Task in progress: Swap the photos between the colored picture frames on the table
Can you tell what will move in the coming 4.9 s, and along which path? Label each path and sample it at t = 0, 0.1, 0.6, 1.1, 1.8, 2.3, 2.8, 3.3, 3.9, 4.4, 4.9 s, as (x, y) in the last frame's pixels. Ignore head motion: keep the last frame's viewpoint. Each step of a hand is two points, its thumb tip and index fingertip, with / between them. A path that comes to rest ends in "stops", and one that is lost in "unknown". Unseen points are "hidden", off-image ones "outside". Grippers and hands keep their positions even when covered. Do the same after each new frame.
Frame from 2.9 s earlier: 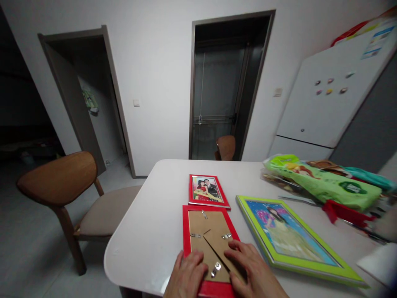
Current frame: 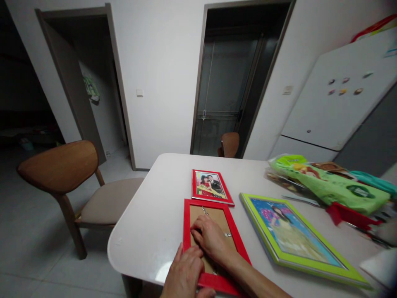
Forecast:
red picture frame with purple wedding photo: (210, 240) (209, 241) (210, 241) (249, 215) (295, 227) (295, 230) stops
smaller red picture frame: (210, 186) (210, 186) (210, 186) (210, 186) (210, 186) (213, 198) (214, 238) (194, 227) (206, 239) stops
brown backing board with stand: hidden hidden hidden hidden hidden hidden hidden (197, 228) (207, 240) (206, 235) (206, 236)
photo of couple in red dress and dark suit: (210, 185) (210, 185) (210, 185) (210, 185) (210, 185) (213, 196) (214, 237) hidden hidden hidden hidden
left hand: (213, 295)/(208, 268) (214, 295)/(208, 271) (211, 278)/(206, 269) (246, 270)/(233, 243) (265, 235)/(256, 215) (223, 234)/(215, 211) (229, 278)/(229, 277) (180, 253)/(171, 227) (187, 259)/(185, 232) (183, 249)/(184, 225) (182, 249)/(183, 225)
right hand: (194, 230)/(192, 234) (196, 225)/(194, 228) (208, 202)/(208, 207) (248, 229)/(234, 235) (316, 220)/(311, 217) (242, 244)/(235, 225) (250, 238)/(246, 222) (211, 251)/(205, 237) (226, 234)/(217, 230) (214, 253)/(203, 248) (192, 230)/(190, 231)

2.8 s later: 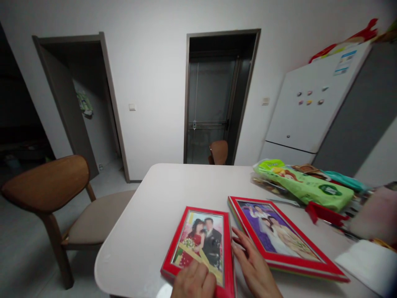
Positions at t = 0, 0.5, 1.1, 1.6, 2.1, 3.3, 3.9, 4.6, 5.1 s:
smaller red picture frame: (202, 246) (182, 236) (194, 247) (194, 245) (194, 246) (193, 248) (197, 245) (201, 245) (200, 249)
brown backing board with stand: hidden (181, 235) (192, 247) (190, 242) (191, 243) (191, 243) (143, 244) (133, 243) (133, 243)
photo of couple in red dress and dark suit: (202, 244) hidden hidden hidden hidden hidden (197, 245) (187, 230) (166, 245)
left hand: (213, 284)/(214, 283) (166, 263)/(158, 238) (174, 270)/(173, 242) (171, 260)/(173, 235) (170, 260)/(172, 235) (176, 256)/(173, 234) (133, 239)/(135, 241) (190, 263)/(198, 235) (144, 262)/(143, 245)
right hand: (232, 242)/(230, 227) (197, 258)/(192, 245) (212, 240)/(205, 238) (200, 260)/(190, 256) (180, 240)/(179, 240) (204, 249)/(198, 236) (222, 242)/(219, 224) (212, 233)/(215, 214) (221, 242)/(218, 228)

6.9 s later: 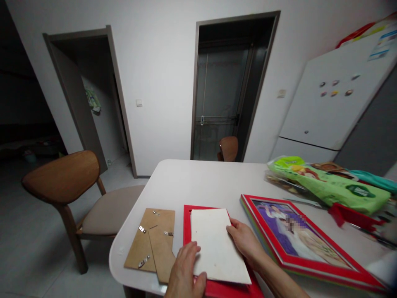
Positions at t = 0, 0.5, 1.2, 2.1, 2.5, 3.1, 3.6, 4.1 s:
smaller red picture frame: (215, 248) (215, 248) (215, 248) (215, 245) (209, 242) stops
brown backing board with stand: (153, 239) (153, 239) (156, 242) (214, 242) (209, 240) (210, 243) (207, 241) (205, 242)
left hand: (197, 277)/(201, 248) (193, 282)/(198, 252) (157, 283)/(154, 250) (214, 283)/(209, 256) outside/(209, 267) outside/(207, 276) outside/(203, 276) outside/(202, 275)
right hand: (228, 228)/(217, 219) (222, 231)/(222, 220) (179, 269)/(170, 240) (237, 271)/(225, 249) (228, 256)/(222, 244) (230, 246)/(222, 236) (220, 285)/(206, 274) (200, 241)/(192, 238)

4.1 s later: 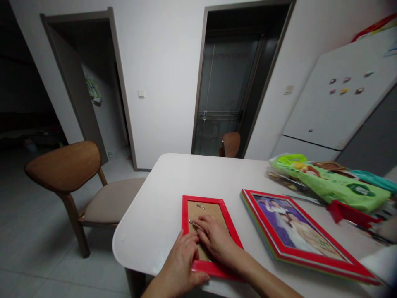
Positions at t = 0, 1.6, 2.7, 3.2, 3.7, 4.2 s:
red picture frame with purple wedding photo: (294, 227) (294, 227) (240, 215) (211, 195) (210, 181) (210, 181)
smaller red picture frame: (209, 233) (238, 215) (238, 190) (211, 177) (216, 173) (216, 173)
lime green picture frame: hidden hidden (239, 218) (211, 198) (215, 198) (215, 198)
brown backing board with stand: (209, 231) (208, 208) hidden hidden hidden hidden
photo of couple in red dress and dark suit: hidden (240, 211) (239, 190) (211, 176) (223, 170) (223, 170)
left hand: (207, 283)/(203, 261) (232, 242)/(208, 213) (216, 188)/(214, 189) (196, 175)/(189, 173) (246, 175)/(217, 148) (197, 165)/(214, 191)
right hand: (201, 231)/(194, 227) (250, 221)/(237, 209) (260, 202)/(248, 196) (230, 177)/(234, 170) (243, 177)/(245, 147) (232, 169)/(229, 193)

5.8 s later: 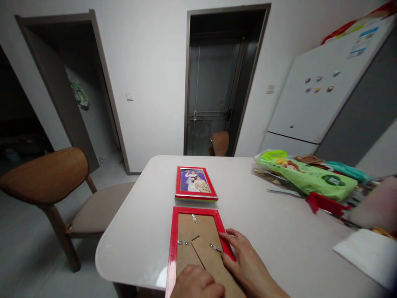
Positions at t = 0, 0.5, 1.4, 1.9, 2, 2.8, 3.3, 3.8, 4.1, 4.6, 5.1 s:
smaller red picture frame: (200, 251) (198, 247) (198, 247) (199, 249) (200, 250) (202, 249) (210, 248) (218, 247) stops
brown backing board with stand: (200, 251) (194, 247) (193, 249) (197, 247) (197, 249) (148, 247) (140, 244) stops
photo of couple in red dress and dark suit: (195, 174) (195, 174) (195, 174) (195, 174) (195, 174) (195, 174) (209, 250) (180, 242) (182, 245) (183, 245) (184, 220)
left hand: (222, 294)/(219, 290) (175, 248)/(175, 223) (176, 245)/(175, 222) (177, 245)/(177, 222) (178, 244)/(177, 223) (138, 228)/(136, 237) (234, 294)/(221, 240) (163, 246)/(160, 228) (158, 259)/(158, 238) (170, 267)/(173, 240) (183, 244)/(183, 220)
right hand: (226, 251)/(219, 234) (205, 242)/(198, 236) (192, 225)/(186, 220) (204, 275)/(197, 275) (204, 265)/(196, 251) (224, 237)/(221, 220) (231, 233)/(231, 211) (237, 229)/(236, 216) (239, 230)/(236, 219) (220, 233)/(220, 220) (201, 226)/(196, 221)

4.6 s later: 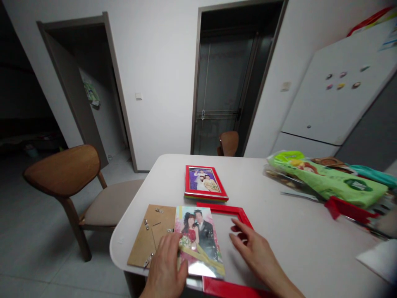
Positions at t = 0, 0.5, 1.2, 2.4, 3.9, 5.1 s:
smaller red picture frame: (232, 247) (232, 247) (232, 247) (232, 247) (226, 242) (225, 243)
brown backing board with stand: (154, 233) (154, 233) (154, 233) (196, 240) (228, 240) (226, 240)
photo of couple in red dress and dark suit: (197, 240) (200, 215) (233, 243) (233, 233) hidden hidden
left hand: (181, 262)/(184, 236) (196, 240)/(196, 217) (217, 284)/(219, 250) (189, 279)/(186, 243) outside/(218, 266) outside/(215, 273)
right hand: (231, 232)/(231, 219) (214, 224)/(207, 219) (244, 224)/(232, 218) (222, 272)/(207, 243) (244, 246)/(241, 235) (211, 240)/(204, 236)

